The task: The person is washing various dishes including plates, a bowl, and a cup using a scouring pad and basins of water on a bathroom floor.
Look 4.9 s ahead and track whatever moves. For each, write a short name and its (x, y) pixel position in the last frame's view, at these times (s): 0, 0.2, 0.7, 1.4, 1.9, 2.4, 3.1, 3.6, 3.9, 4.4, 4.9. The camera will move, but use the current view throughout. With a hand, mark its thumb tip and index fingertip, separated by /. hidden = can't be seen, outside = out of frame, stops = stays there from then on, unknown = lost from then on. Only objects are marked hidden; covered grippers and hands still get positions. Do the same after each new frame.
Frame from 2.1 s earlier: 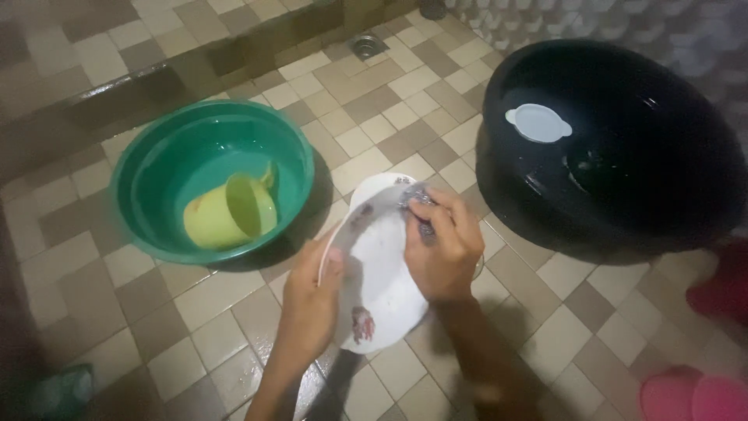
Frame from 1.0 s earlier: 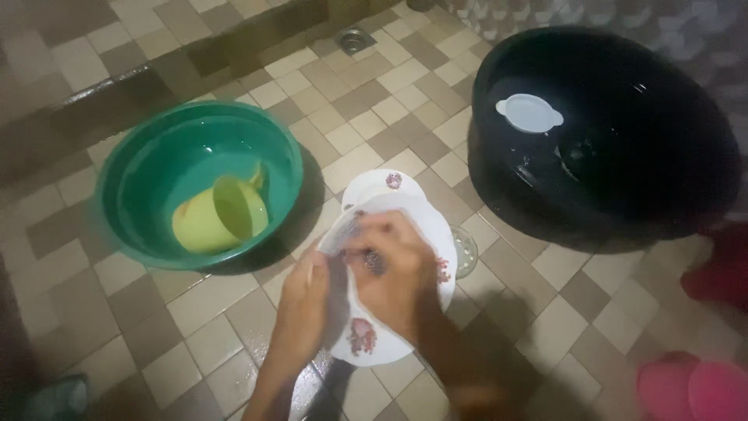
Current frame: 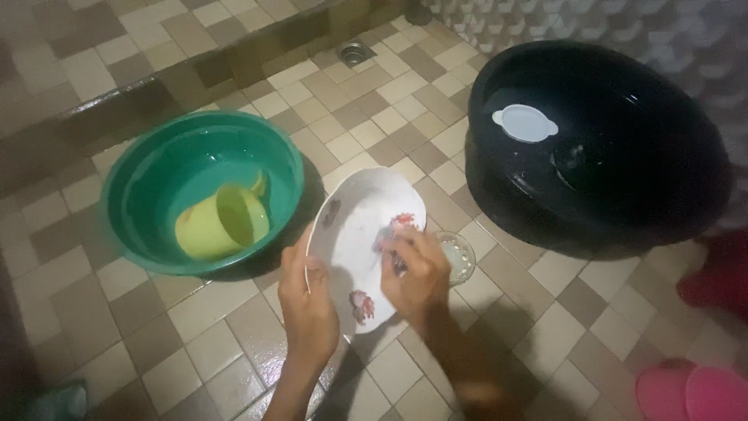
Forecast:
white deep plate with red flowers: (363, 248) (359, 244) (342, 243) (318, 234) (296, 235) (338, 242) (319, 239) (332, 248) (316, 249) (369, 283) (374, 286)
steel scouring pad: (392, 251) (356, 293) (362, 293) (335, 294) hidden hidden (352, 269) (391, 228) (318, 332) (383, 239) (402, 237)
left hand: (317, 254)/(317, 223) (316, 256)/(316, 225) (299, 266)/(293, 229) (273, 252)/(261, 224) (239, 252)/(227, 227) (287, 253)/(277, 228) (269, 256)/(281, 260) (277, 260)/(287, 262) (267, 257)/(277, 262) (339, 278)/(330, 253) (345, 285)/(340, 250)
right hand: (387, 253)/(385, 245) (344, 290)/(342, 278) (357, 288)/(349, 278) (340, 293)/(332, 276) (371, 267)/(360, 252) (384, 256)/(380, 229) (353, 278)/(346, 260) (388, 247)/(378, 234) (313, 339)/(305, 325) (376, 251)/(375, 238) (391, 242)/(395, 235)

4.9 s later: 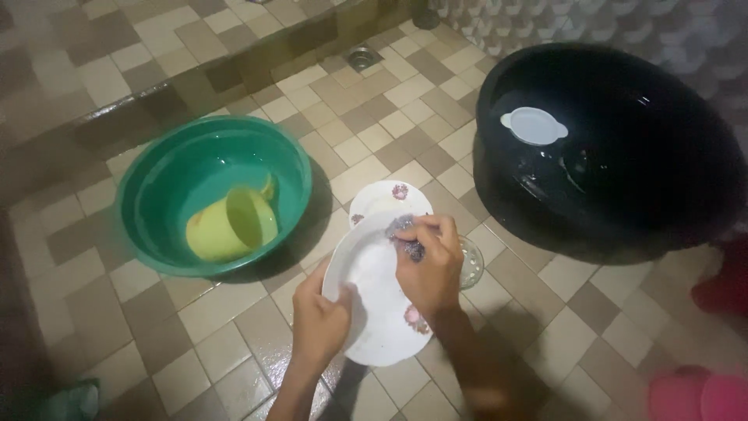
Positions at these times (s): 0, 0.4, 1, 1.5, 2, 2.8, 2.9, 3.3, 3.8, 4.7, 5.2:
white deep plate with red flowers: (379, 287) (394, 293) (379, 289) (372, 278) (372, 284) (379, 298) (392, 301) (378, 294) (387, 303) (341, 269) (362, 229)
steel scouring pad: (407, 237) (369, 266) (397, 236) (411, 226) (393, 250) (403, 241) (370, 258) (416, 234) (353, 261) (425, 238) (451, 214)
left hand: (349, 286)/(345, 251) (351, 287)/(351, 257) (347, 288)/(345, 254) (339, 283)/(336, 253) (345, 281)/(344, 259) (345, 295)/(351, 263) (351, 295)/(354, 267) (343, 290)/(346, 258) (348, 293)/(351, 270) (303, 274)/(299, 255) (334, 250)/(316, 233)
right hand: (396, 242)/(400, 236) (361, 269)/(358, 261) (380, 243)/(389, 234) (401, 232)/(405, 227) (378, 250)/(385, 242) (392, 245)/(396, 236) (365, 265)/(366, 255) (403, 240)/(409, 232) (349, 273)/(351, 260) (410, 245)/(416, 233) (415, 225)/(413, 207)

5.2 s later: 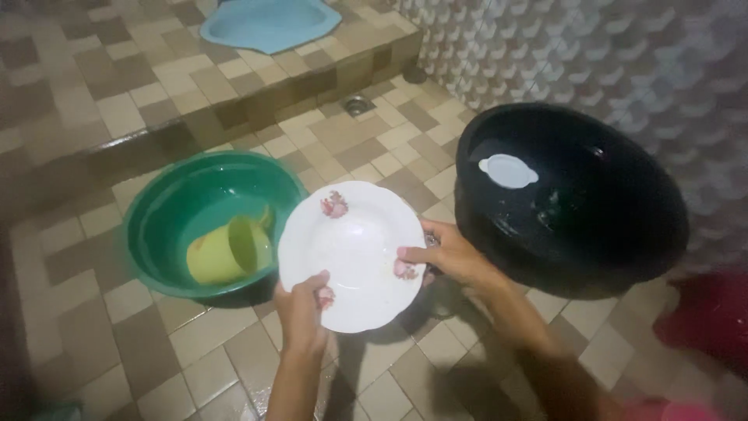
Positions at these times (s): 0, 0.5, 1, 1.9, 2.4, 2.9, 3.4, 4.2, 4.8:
white deep plate with red flowers: (352, 255) (408, 260) (394, 263) (397, 263) (365, 280) (330, 298) (326, 320) (328, 315) (332, 310)
steel scouring pad: (430, 243) (435, 247) (440, 251) (428, 264) (420, 272) (420, 282) (420, 288) stops
left hand: (326, 274)/(310, 259) (373, 262)/(373, 255) (360, 254)/(354, 245) (366, 252)/(350, 238) (348, 262)/(344, 249) (325, 287)/(326, 274) (327, 308)/(338, 298) (324, 303)/(334, 291) (329, 310)/(338, 299)
right hand: (399, 252)/(398, 237) (450, 270)/(449, 277) (447, 268)/(428, 247) (438, 264)/(427, 243) (394, 243)/(399, 257) (425, 272)/(429, 265) (420, 298)/(424, 276) (418, 298)/(422, 282) (423, 294)/(423, 280)

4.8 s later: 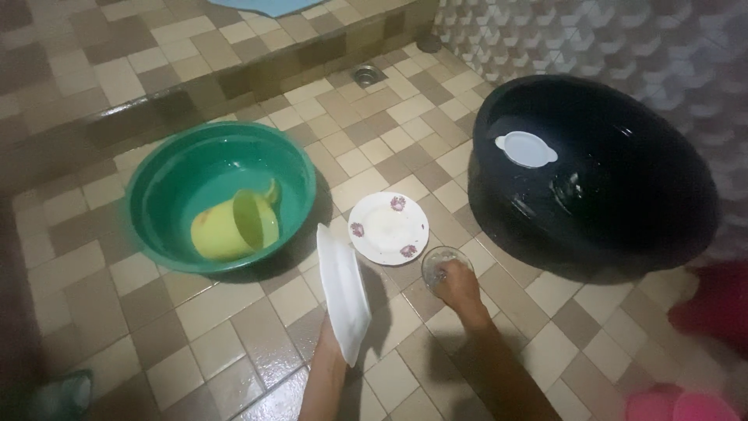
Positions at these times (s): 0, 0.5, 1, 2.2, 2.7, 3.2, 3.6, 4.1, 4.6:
white deep plate with red flowers: (344, 294) (325, 295) (347, 294) (363, 304) (337, 256) (357, 302) (359, 302) (354, 316) (387, 309)
steel scouring pad: (436, 275) (440, 248) (371, 291) (387, 287) (356, 291) (376, 256) (379, 260) (374, 274) hidden
left hand: (341, 293)/(350, 282) (330, 285)/(340, 271) (357, 277)/(368, 266) (383, 292)/(391, 268) (345, 266)/(357, 254) (367, 274)/(368, 249) (357, 268)/(360, 250) (366, 264)/(374, 250) (390, 287)/(400, 278)
right hand: (437, 280)/(438, 266) (430, 258)/(430, 242) (367, 308)/(359, 276) (370, 275)/(370, 263) (350, 298)/(347, 285) (362, 254)/(360, 238) (370, 264)/(364, 253) (368, 283)/(368, 260) (395, 219)/(386, 221)

